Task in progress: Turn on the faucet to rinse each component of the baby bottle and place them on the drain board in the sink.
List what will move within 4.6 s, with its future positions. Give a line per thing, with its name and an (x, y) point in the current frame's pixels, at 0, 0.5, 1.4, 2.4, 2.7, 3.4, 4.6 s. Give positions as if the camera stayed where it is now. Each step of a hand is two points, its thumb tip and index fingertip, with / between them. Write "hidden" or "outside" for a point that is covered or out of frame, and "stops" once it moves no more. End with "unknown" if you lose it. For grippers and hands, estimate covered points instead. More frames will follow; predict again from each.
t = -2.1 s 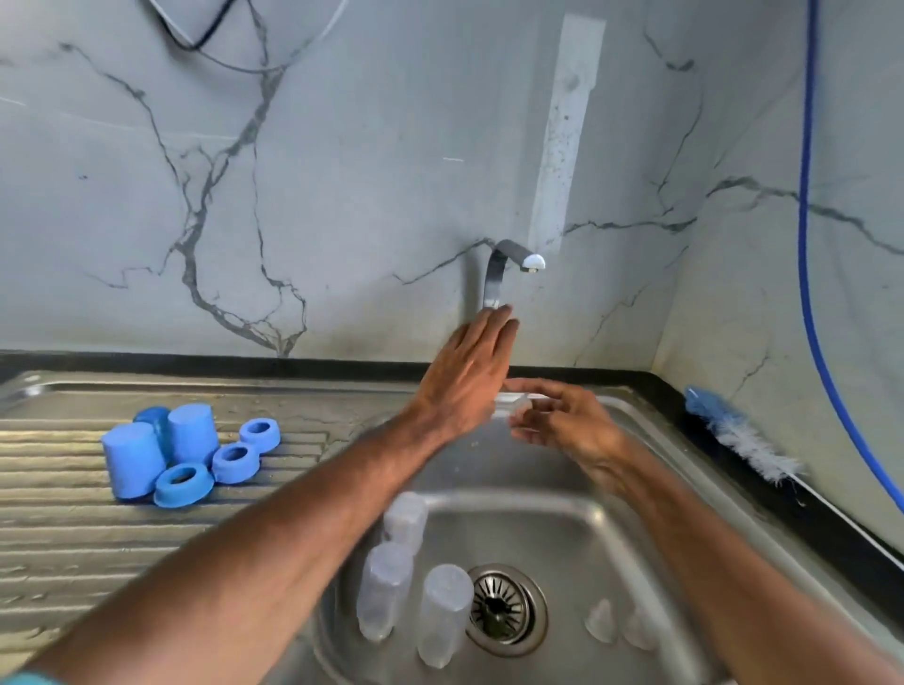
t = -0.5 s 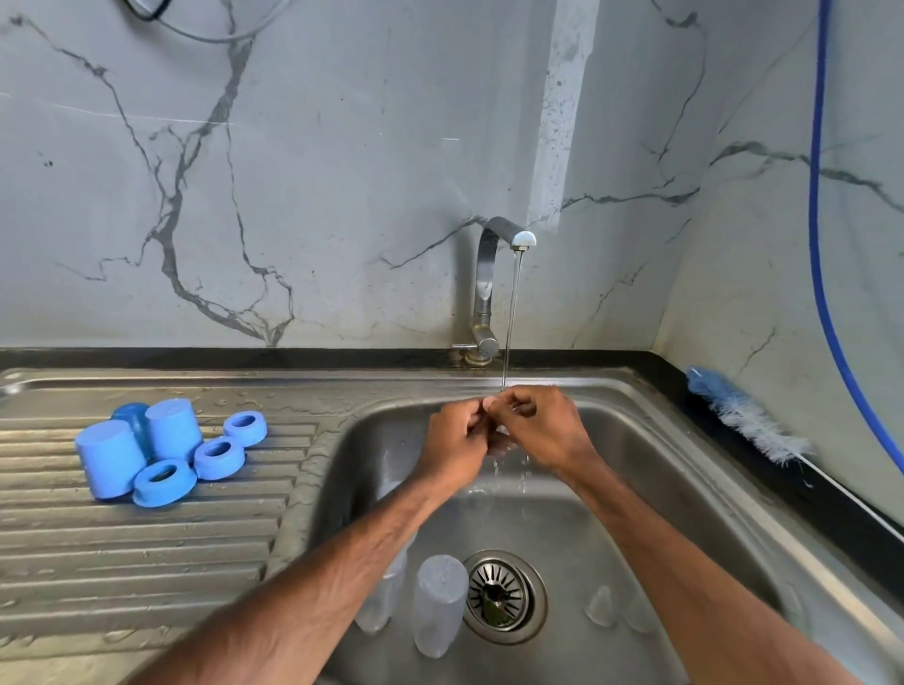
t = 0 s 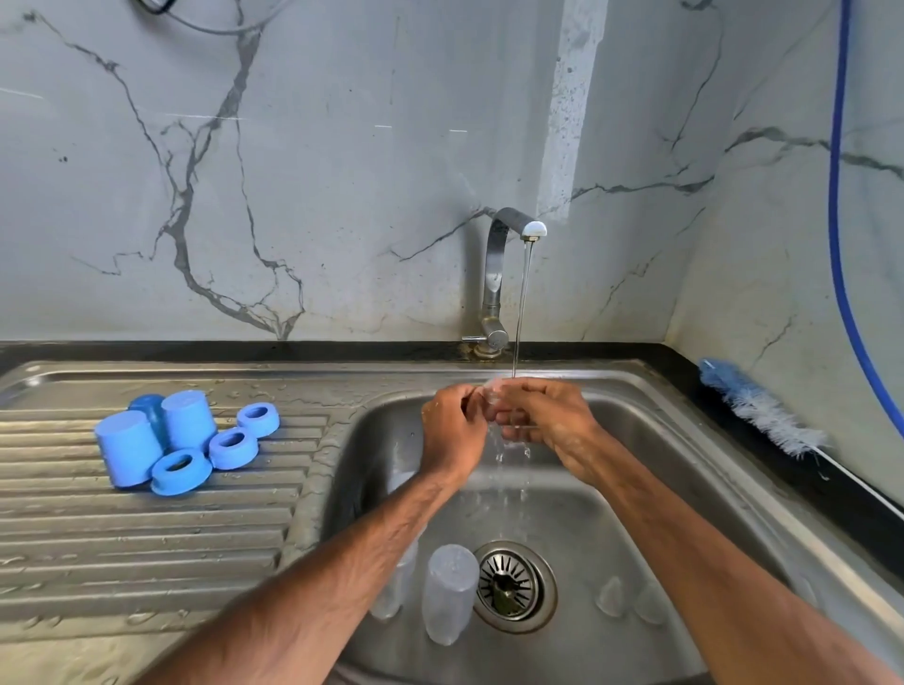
clear silicone bottle nipple: (493, 397) (501, 385) (520, 386) (504, 394) (506, 381) (519, 383) (486, 409)
chrome faucet lever handle: (475, 339) (475, 339) (475, 339) (475, 339) (475, 339) (475, 339) (495, 319)
left hand: (481, 390)/(490, 409) (501, 395)/(504, 375) (513, 382)/(508, 398) (485, 430)/(490, 415) (475, 432)/(485, 417) (469, 365)/(476, 364) (492, 412)/(486, 424)
right hand: (494, 389)/(491, 393) (512, 385)/(510, 397) (524, 386)/(519, 394) (502, 402)/(506, 379) (500, 398)/(506, 380) (509, 394)/(512, 369) (499, 384)/(483, 427)

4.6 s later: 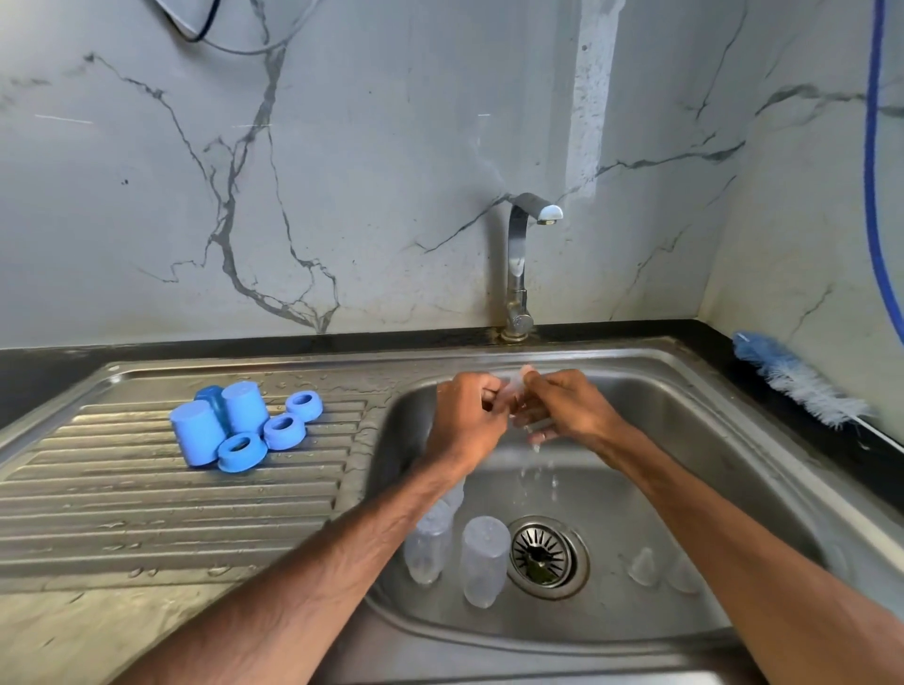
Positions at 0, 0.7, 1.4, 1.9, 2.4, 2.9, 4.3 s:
clear silicone bottle nipple: (511, 388) (473, 389) (387, 403) (331, 412) stops
clear silicone bottle nipple: (643, 568) (643, 568) (643, 568) (643, 568) (643, 568) (643, 568) (561, 360)
left hand: (518, 392)/(513, 403) (407, 423)/(419, 417) (292, 368)/(311, 352) (284, 367)/(303, 354) (316, 387)/(337, 374) (489, 446)/(509, 444) (513, 324)/(526, 298)
right hand: (524, 365)/(510, 407) (467, 382)/(470, 384) (317, 417)/(324, 423) (326, 411)/(331, 394) (366, 404)/(369, 382) (592, 509)/(593, 504) (556, 372)/(561, 339)

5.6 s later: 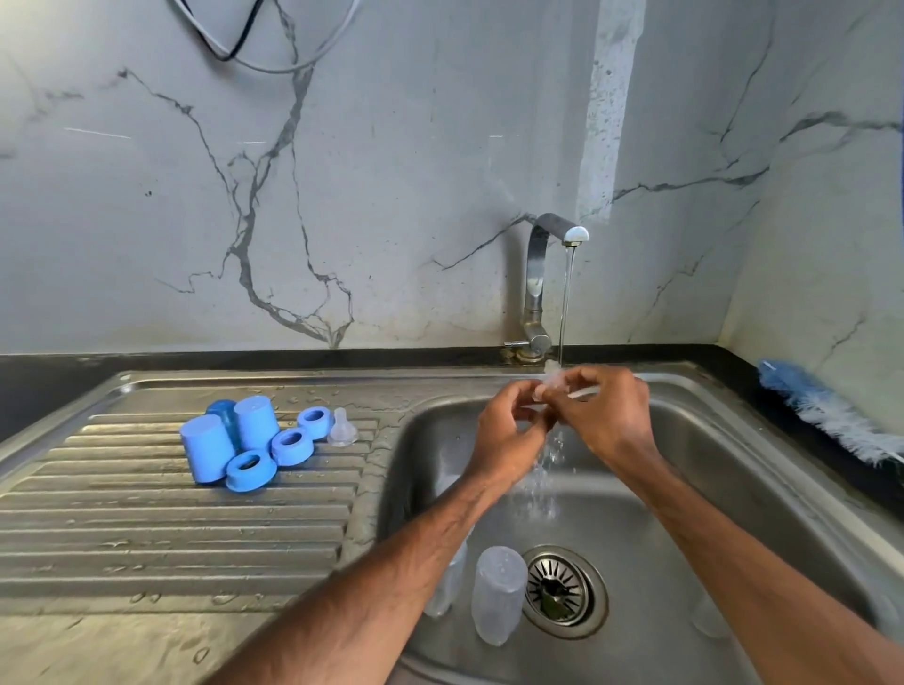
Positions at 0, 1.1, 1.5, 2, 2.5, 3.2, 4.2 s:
clear silicone bottle nipple: (552, 380) (566, 382) (554, 392) (552, 388) (562, 372) (555, 398) (555, 399)
chrome faucet lever handle: (518, 345) (518, 345) (518, 345) (518, 345) (518, 345) (522, 347) (539, 324)
left hand: (556, 409)/(548, 388) (567, 380)/(577, 377) (555, 376)/(558, 387) (528, 370)/(549, 387) (517, 405)/(529, 415) (522, 378)/(528, 360) (565, 415)/(572, 405)
right hand: (545, 392)/(550, 388) (561, 392)/(551, 400) (557, 398)/(543, 395) (561, 385)/(570, 383) (558, 382)/(569, 362) (554, 381)/(549, 398) (549, 398)/(544, 407)

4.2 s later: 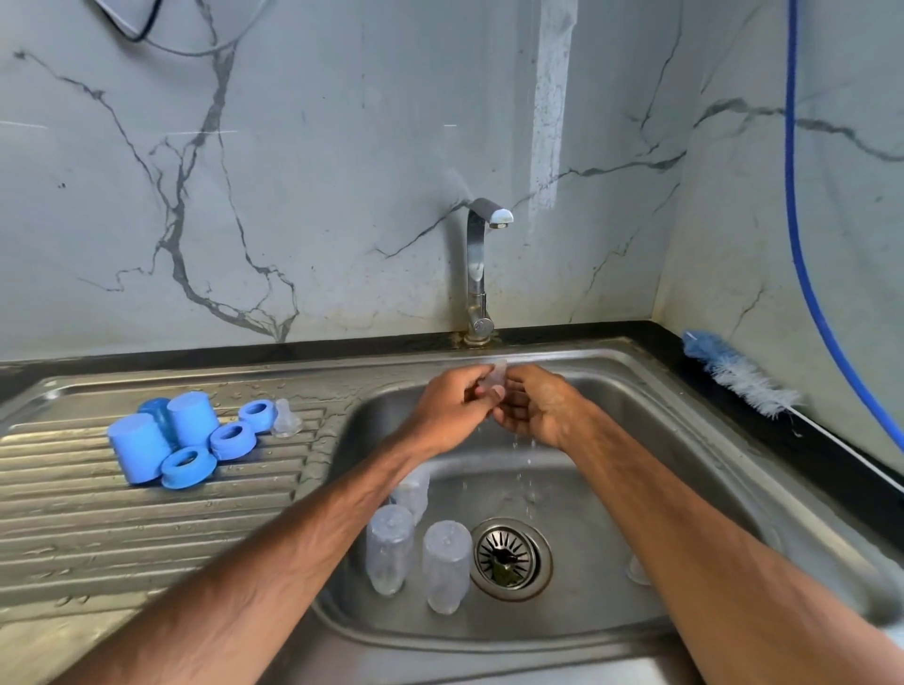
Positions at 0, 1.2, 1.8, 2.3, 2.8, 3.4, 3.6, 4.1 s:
clear silicone bottle nipple: (494, 377) (311, 413) (275, 444) stops
clear silicone bottle nipple: (637, 571) (637, 571) (637, 571) (637, 571) (578, 476) (513, 372) (502, 367) (496, 377)
chrome faucet lever handle: (482, 306) (482, 306) (482, 306) (482, 306) (482, 306) (482, 306) (479, 295) (464, 321)
left hand: (503, 391)/(510, 381) (234, 370)/(266, 348) (244, 378)/(265, 358) (362, 408)/(386, 398) (530, 464)/(551, 462) (467, 390)/(484, 337) (472, 334)/(499, 292) (449, 354)/(465, 315)
right hand: (488, 377)/(485, 385) (302, 390)/(332, 410) (265, 435)/(279, 431) (405, 417)/(418, 423) (614, 536)/(629, 542) (512, 380)/(529, 370) (499, 375)/(504, 359) (493, 396)/(496, 371)

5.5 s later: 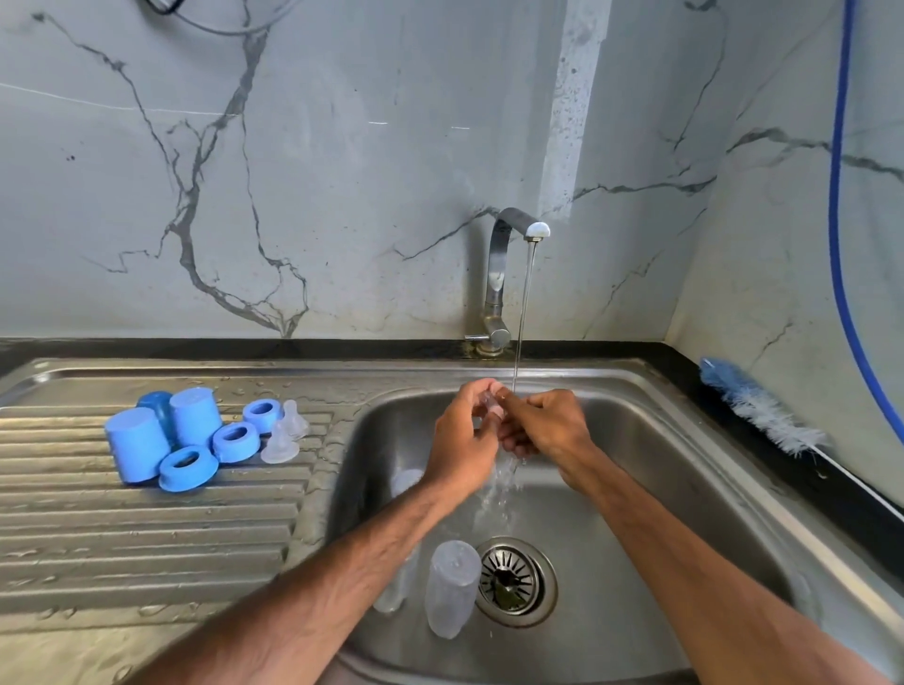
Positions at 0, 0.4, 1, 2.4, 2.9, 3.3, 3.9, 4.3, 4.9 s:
clear silicone bottle nipple: (492, 403) (519, 387) (519, 393) (513, 397) (511, 395) (514, 393) (502, 396) (465, 439) (419, 414)
chrome faucet lever handle: (477, 338) (477, 338) (477, 338) (477, 338) (477, 338) (479, 339) (502, 319) stops
left hand: (492, 410)/(500, 385) (515, 388)/(528, 381) (511, 399)/(525, 402) (471, 371)/(482, 369) (490, 375)/(479, 371) (477, 368)/(488, 352) (480, 364)/(497, 308) (393, 444)/(434, 430) (326, 418)/(362, 396)
right hand: (497, 389)/(501, 425) (528, 386)/(509, 409) (519, 374)/(504, 413) (504, 409)/(516, 393) (499, 409)/(502, 386) (505, 377)/(503, 397) (494, 390)/(497, 393) (471, 443)/(479, 454) (411, 418)/(418, 403)

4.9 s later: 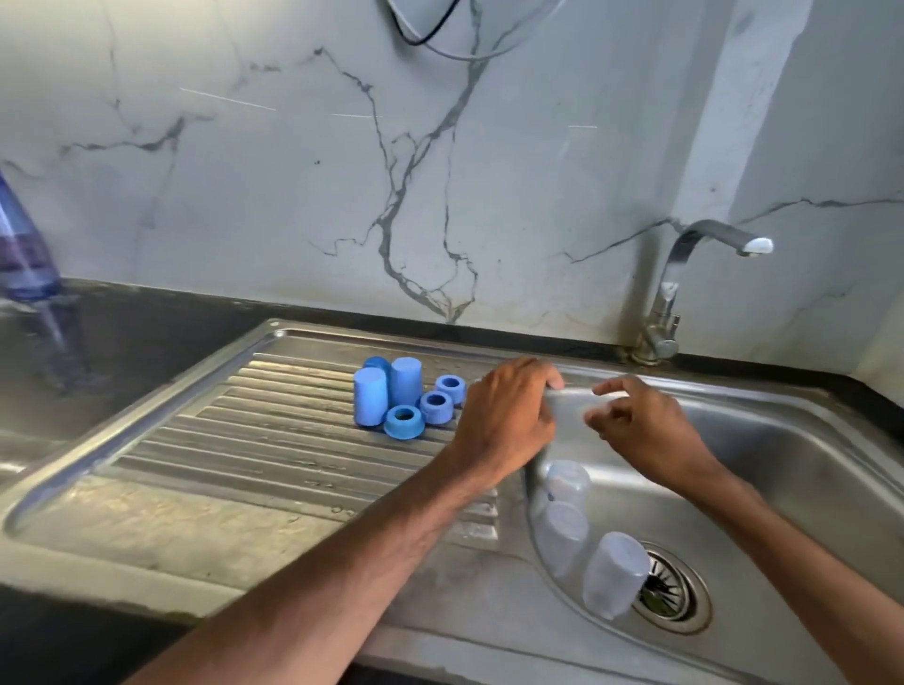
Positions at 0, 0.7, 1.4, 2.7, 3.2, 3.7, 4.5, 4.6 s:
clear silicone bottle nipple: (599, 410) (453, 436) (446, 429) stops
clear plastic baby bottle: (614, 573) (614, 573) (614, 573) (683, 420) (675, 426) (675, 424) (682, 416) (681, 408)
chrome faucet lever handle: (672, 328) (672, 328) (672, 328) hidden (652, 339) stops
left hand: (527, 400)/(558, 385) (455, 347)/(481, 334) (539, 408)/(569, 406) (670, 359)/(701, 318) (611, 373)/(644, 331) (603, 429)/(625, 380) (608, 437)/(621, 411) (607, 435)/(621, 410)
right hand: (588, 412)/(594, 399) (449, 430)/(463, 417) (607, 535)/(613, 505) (673, 437)/(704, 397) (661, 445)/(690, 403) (661, 438)/(692, 398) (665, 433)/(698, 392) (662, 429)/(700, 391)

